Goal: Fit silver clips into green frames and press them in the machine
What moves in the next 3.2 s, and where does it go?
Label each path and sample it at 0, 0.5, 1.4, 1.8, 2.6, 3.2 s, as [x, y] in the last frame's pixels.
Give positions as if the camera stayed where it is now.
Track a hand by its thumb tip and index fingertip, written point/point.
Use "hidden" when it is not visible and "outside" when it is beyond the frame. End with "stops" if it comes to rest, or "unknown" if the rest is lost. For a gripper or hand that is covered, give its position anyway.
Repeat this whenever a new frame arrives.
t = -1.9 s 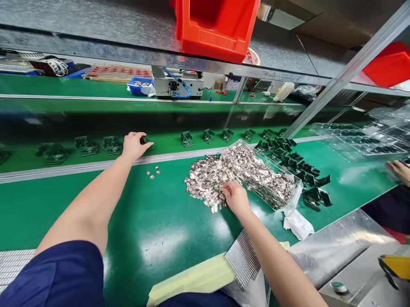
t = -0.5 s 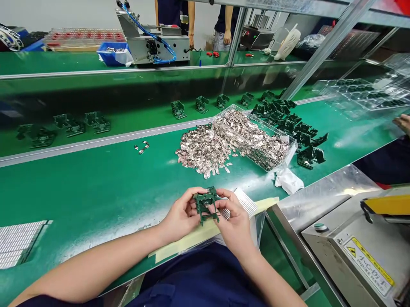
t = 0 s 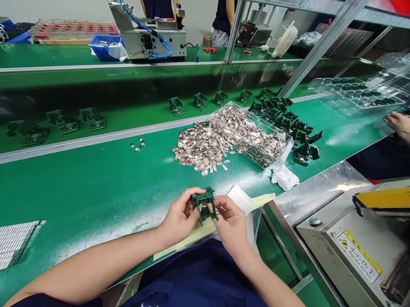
green plastic frame: [204, 205] [209, 211] [249, 195] [254, 205] [253, 202] [259, 209]
sheet of small silver magnets: [240, 200] [240, 200] [239, 220] [236, 229] [236, 215] [236, 215]
left hand: [205, 207]/[203, 194] [210, 213]/[208, 200] [251, 201]/[247, 185] [258, 212]/[252, 196] [254, 207]/[251, 192] [253, 213]/[255, 200]
right hand: [210, 204]/[211, 208] [210, 212]/[216, 215] [244, 221]/[235, 231] [239, 228]/[232, 239] [246, 231]/[244, 237] [260, 211]/[258, 218]

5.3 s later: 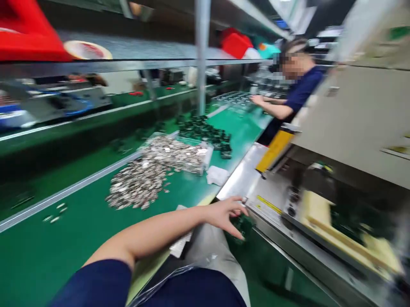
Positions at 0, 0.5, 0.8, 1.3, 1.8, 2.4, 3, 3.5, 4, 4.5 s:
green plastic frame: [242, 225] [218, 191] [102, 153] [119, 148] stops
green plastic frame: outside outside outside outside [9, 192] [55, 251] [67, 241] [118, 242] [125, 245] [131, 246]
small silver clip: hidden hidden hidden [163, 188] [164, 190] [120, 269] [123, 301] [140, 243] hidden hidden
left hand: [241, 244]/[249, 219] [203, 207]/[212, 185] [108, 154]/[97, 149] [60, 170]/[39, 163] [30, 184]/[30, 176] [98, 251]/[77, 217] [102, 243]/[92, 224] [138, 250]/[130, 229] [134, 253]/[132, 232] [135, 251]/[138, 234]

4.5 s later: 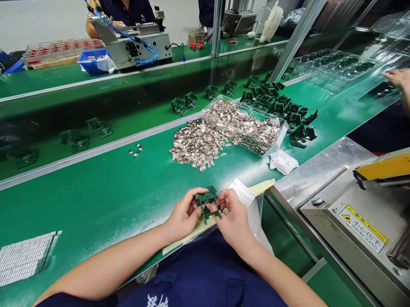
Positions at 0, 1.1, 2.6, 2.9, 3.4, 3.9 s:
green plastic frame: [208, 203] [205, 203] [248, 184] [249, 185] [255, 191] [277, 202]
left hand: [205, 206]/[206, 193] [203, 207]/[201, 194] [249, 188]/[245, 175] [250, 190]/[247, 178] [250, 196]/[251, 183] [277, 208]/[276, 193]
right hand: [213, 203]/[218, 203] [209, 204]/[209, 207] [237, 219]/[237, 231] [262, 208]/[255, 206] [258, 194]/[256, 199] [285, 218]/[308, 196]

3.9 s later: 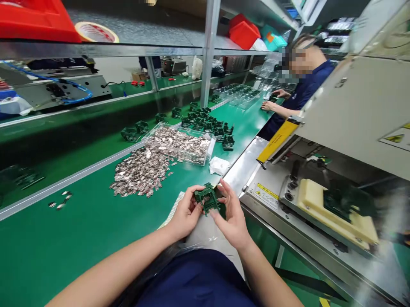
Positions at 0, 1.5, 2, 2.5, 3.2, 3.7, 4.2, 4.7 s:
green plastic frame: [343, 203] [237, 212] [225, 191] [112, 137] [124, 134] stops
green plastic frame: [208, 198] [340, 202] stops
green plastic frame: [22, 177] [22, 177] [22, 177] [22, 177] [41, 155] [99, 214] [109, 202] [135, 193]
small silver clip: hidden hidden hidden hidden hidden hidden [161, 165] [148, 180]
left hand: [206, 203]/[205, 191] [244, 217]/[245, 202] [220, 202]/[229, 182] [119, 136]/[103, 132] [66, 161]/[47, 150] [109, 225]/[72, 205] [122, 208]/[110, 202] [147, 200]/[136, 190]
right hand: [210, 208]/[220, 185] outside unknown

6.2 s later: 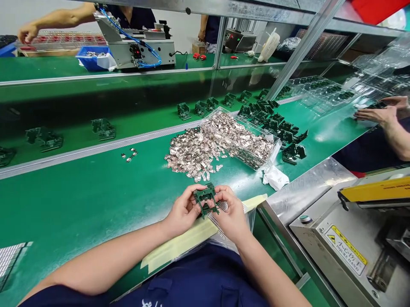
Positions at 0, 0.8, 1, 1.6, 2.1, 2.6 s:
green plastic frame: [206, 200] [207, 204] [208, 208] [244, 202] stops
sheet of small silver magnets: [221, 217] [221, 217] [221, 217] [221, 217] [226, 221] [231, 225]
left hand: [205, 205]/[205, 189] [208, 206]/[205, 194] [209, 210]/[207, 198] [244, 207]/[241, 192] [242, 206]/[240, 191] [237, 205]/[239, 193]
right hand: [210, 201]/[213, 206] [210, 205]/[215, 206] [212, 209]/[217, 212] [239, 230]/[232, 235] [227, 232]/[224, 246] [249, 212]/[244, 210]

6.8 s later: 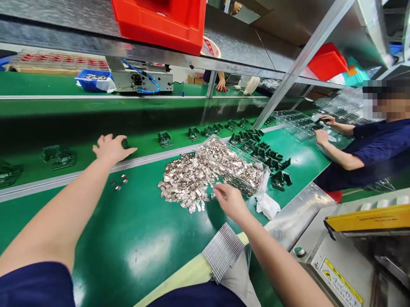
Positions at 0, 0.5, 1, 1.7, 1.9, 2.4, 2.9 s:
green plastic frame: [124, 143] [138, 179] [156, 228] [203, 252] [202, 254] [203, 256] [206, 256]
right hand: [216, 192]/[213, 192] [210, 194]/[211, 195] [224, 229]/[224, 234] [213, 256]/[210, 259] [210, 255]/[209, 260] [211, 258]/[211, 257] [214, 259]/[211, 260]

